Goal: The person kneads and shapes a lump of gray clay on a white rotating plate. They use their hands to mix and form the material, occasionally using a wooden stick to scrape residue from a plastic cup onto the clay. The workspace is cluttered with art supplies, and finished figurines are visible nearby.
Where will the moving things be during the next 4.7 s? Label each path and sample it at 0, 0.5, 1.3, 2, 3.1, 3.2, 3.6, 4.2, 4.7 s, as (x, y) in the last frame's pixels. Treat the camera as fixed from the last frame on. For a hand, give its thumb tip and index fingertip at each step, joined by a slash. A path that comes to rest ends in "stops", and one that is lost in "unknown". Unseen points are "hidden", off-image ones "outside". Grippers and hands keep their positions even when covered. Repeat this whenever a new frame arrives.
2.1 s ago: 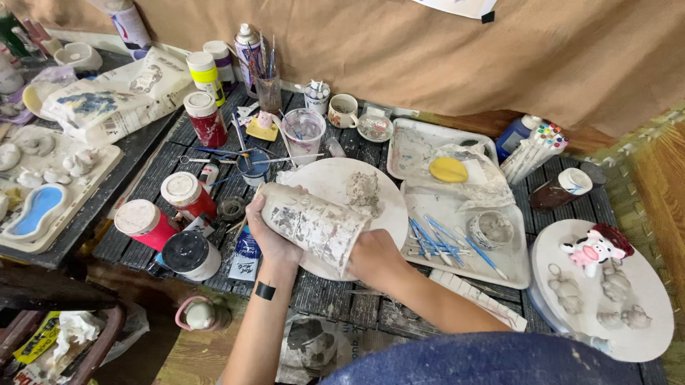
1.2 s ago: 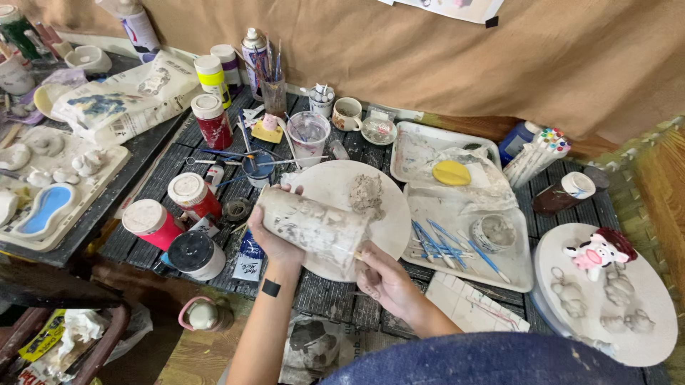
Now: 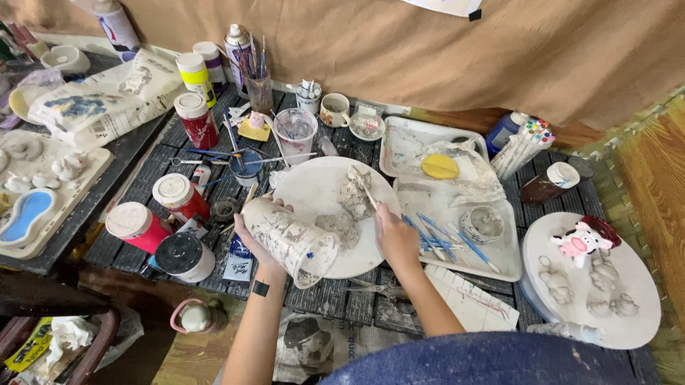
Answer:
clay-smeared clear plastic cup: (290, 240) (290, 237) (301, 233) (300, 231) (281, 235) (281, 234) (285, 235) (307, 238) (299, 229)
flat wooden stick: (366, 192) (373, 208) (364, 257) (354, 262) (363, 253) (360, 249) (378, 261) (330, 256) hidden
left hand: (234, 214)/(269, 199) (232, 212)/(268, 198) (243, 200)/(281, 192) (236, 215)/(279, 198) (224, 237)/(253, 206) (225, 236)/(255, 206) (228, 230)/(260, 204) (251, 212)/(286, 202) (257, 211)/(283, 199)
right hand: (377, 218)/(381, 211) (383, 241)/(383, 225) (387, 274)/(389, 265) (373, 269)/(369, 277) (372, 280)/(374, 280) (372, 281)/(374, 279) (392, 289)/(394, 294) (369, 278)/(368, 263) (330, 244)/(330, 239)

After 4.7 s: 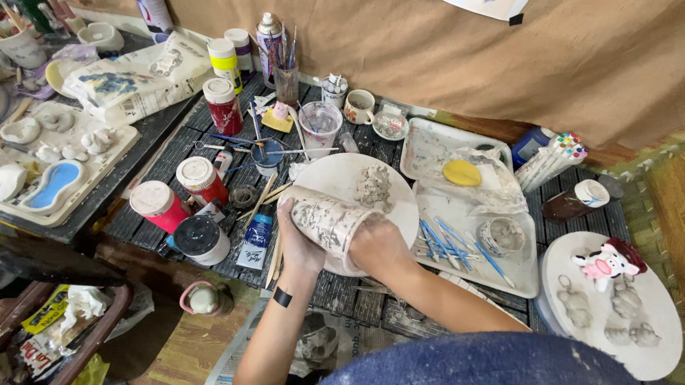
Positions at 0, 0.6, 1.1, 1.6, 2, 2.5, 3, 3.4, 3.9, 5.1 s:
clay-smeared clear plastic cup: (326, 222) (335, 234) (322, 236) (306, 229) (317, 235) (321, 230) (293, 229) (301, 236) (303, 218) (294, 200)
flat wooden stick: hidden hidden hidden (373, 258) (370, 261) (366, 265) (363, 268) (417, 237) (415, 204) (422, 235)
left hand: (288, 200)/(313, 191) (291, 207)/(306, 188) (270, 213)/(295, 193) (263, 206)/(295, 192) (272, 202)/(307, 190) (273, 205)/(302, 187) (243, 207)/(276, 190) (252, 213)/(291, 198) (257, 197)/(295, 185) (248, 182)/(282, 170)
right hand: (355, 241)/(356, 235) (349, 249)/(337, 235) (372, 266)/(360, 267) (387, 274)/(387, 273) (353, 260)/(355, 262) (342, 279)/(334, 260) (389, 282)/(379, 292) (430, 264)/(428, 270) (421, 221)/(428, 218) (430, 261)/(432, 257)

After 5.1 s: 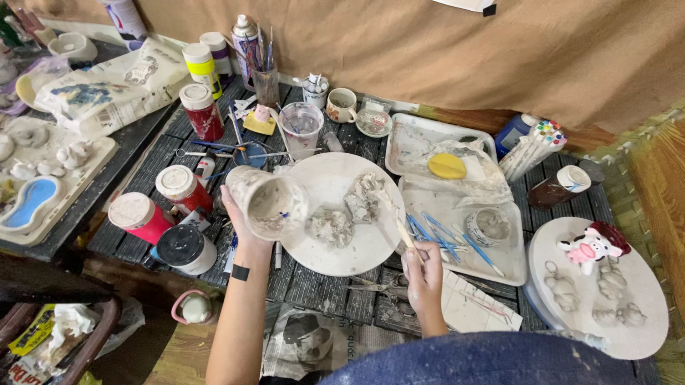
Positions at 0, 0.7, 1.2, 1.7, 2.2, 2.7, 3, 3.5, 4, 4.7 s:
clay-smeared clear plastic cup: (270, 202) (302, 225) (317, 226) (319, 223) (313, 225) (307, 227) (311, 231) (291, 222) (302, 221) (302, 240)
flat wooden stick: (401, 227) (352, 247) hidden hidden hidden hidden hidden hidden hidden hidden
left hand: (221, 187)/(256, 172) (260, 191)/(294, 187) (283, 195)/(309, 193) (284, 196)/(309, 189) (273, 196)/(302, 191) (267, 197)/(295, 190) (265, 200)/(295, 193) (245, 186)/(280, 179) (248, 188)/(275, 178) (242, 224)/(269, 189)
right hand: (410, 251)/(412, 248) (366, 264)/(368, 249) (331, 244)/(327, 232) (342, 246)/(340, 241) (338, 245)/(331, 228) (333, 246)/(326, 234) (343, 251)/(334, 236) (337, 241)/(318, 216) (335, 257)/(335, 252) (337, 258)/(318, 253)

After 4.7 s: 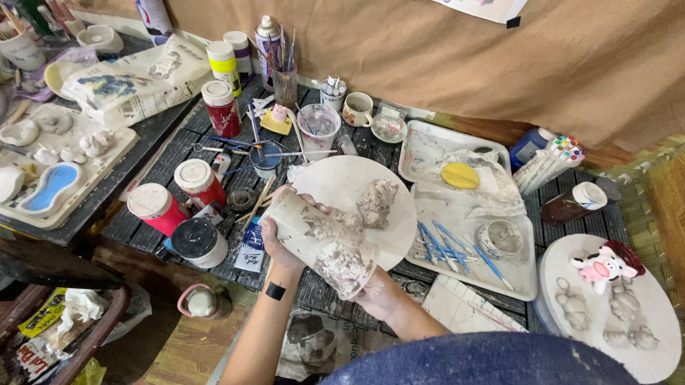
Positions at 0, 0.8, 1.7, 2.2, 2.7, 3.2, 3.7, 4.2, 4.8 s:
clay-smeared clear plastic cup: (321, 241) (273, 230) (290, 243) (289, 240) (290, 245) (285, 242) (302, 245) (343, 249) (355, 251)
flat wooden stick: hidden (337, 263) (402, 206) (399, 226) (410, 239) (398, 246) (400, 281) hidden hidden
left hand: (265, 221)/(291, 188) (216, 206)/(256, 186) (241, 220)/(275, 204) (241, 220)/(272, 205) (241, 222)/(273, 207) (240, 221)/(272, 208) (263, 215)/(299, 207) (302, 236)/(296, 220) (332, 233)/(312, 205)
right hand: (352, 261)/(332, 255) (366, 285)/(343, 283) (414, 226)/(416, 223) (401, 254)/(407, 250) (418, 266)/(420, 265) (412, 275)/(413, 278) (429, 299)/(426, 293) (370, 270)/(369, 264) (371, 279)/(378, 260)

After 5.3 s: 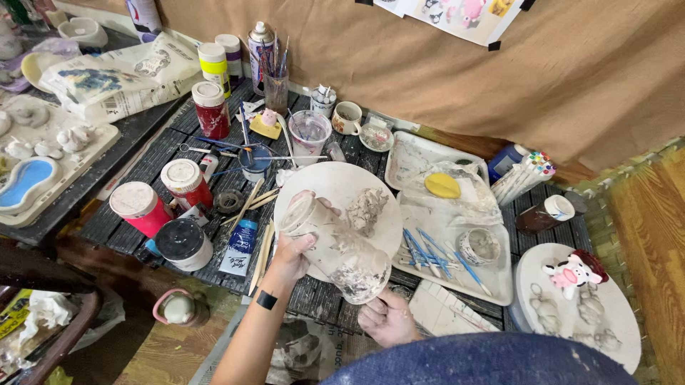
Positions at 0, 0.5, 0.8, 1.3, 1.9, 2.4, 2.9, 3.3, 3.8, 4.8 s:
clay-smeared clear plastic cup: (336, 246) (278, 234) (269, 223) (279, 238) (279, 238) (260, 233) (280, 236) (275, 242) (269, 255) (291, 229)
flat wooden stick: hidden (387, 244) (380, 255) (380, 237) (377, 245) (415, 260) (375, 279) (371, 281) (370, 295) hidden
left hand: (314, 238)/(312, 194) (223, 208)/(260, 195) (229, 212)/(261, 197) (232, 217)/(267, 201) (231, 218)/(266, 200) (231, 208)/(265, 196) (236, 207)/(276, 200) (230, 215)/(263, 207) (231, 217)/(275, 206) (249, 199)/(281, 191)
right hand: (377, 284)/(381, 303) (406, 272)/(388, 265) (400, 282)/(397, 269) (397, 261)/(398, 246) (396, 273)/(395, 260) (442, 292)/(434, 278) (408, 302)/(399, 285) (408, 300)/(400, 287) (404, 316)/(403, 302) (322, 260)/(318, 248)

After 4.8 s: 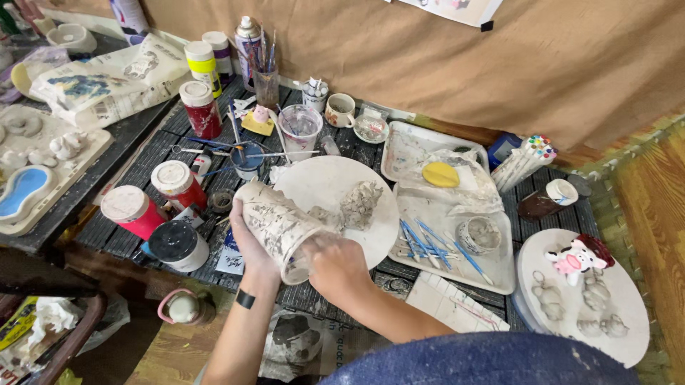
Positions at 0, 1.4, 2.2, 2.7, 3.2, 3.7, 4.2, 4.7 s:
clay-smeared clear plastic cup: (283, 228) (281, 199) (304, 155) (306, 156) (318, 157) (304, 159) (301, 168) (301, 168)
flat wooden stick: hidden (379, 244) (386, 205) (396, 222) (415, 228) (393, 235) (348, 255) (374, 259)
left hand: (238, 200)/(270, 190) (235, 179)/(263, 170) (281, 160)/(315, 161) (280, 161)/(308, 159) (287, 170)/(313, 166) (282, 181)/(314, 177) (358, 275)/(369, 268) (367, 289)/(370, 294)
right hand: (315, 258)/(311, 246) (395, 266)/(389, 248) (406, 235)/(404, 219) (409, 253)/(409, 234) (432, 260)/(430, 246) (414, 266)/(405, 251) (366, 284)/(353, 292) (367, 275)/(358, 267)

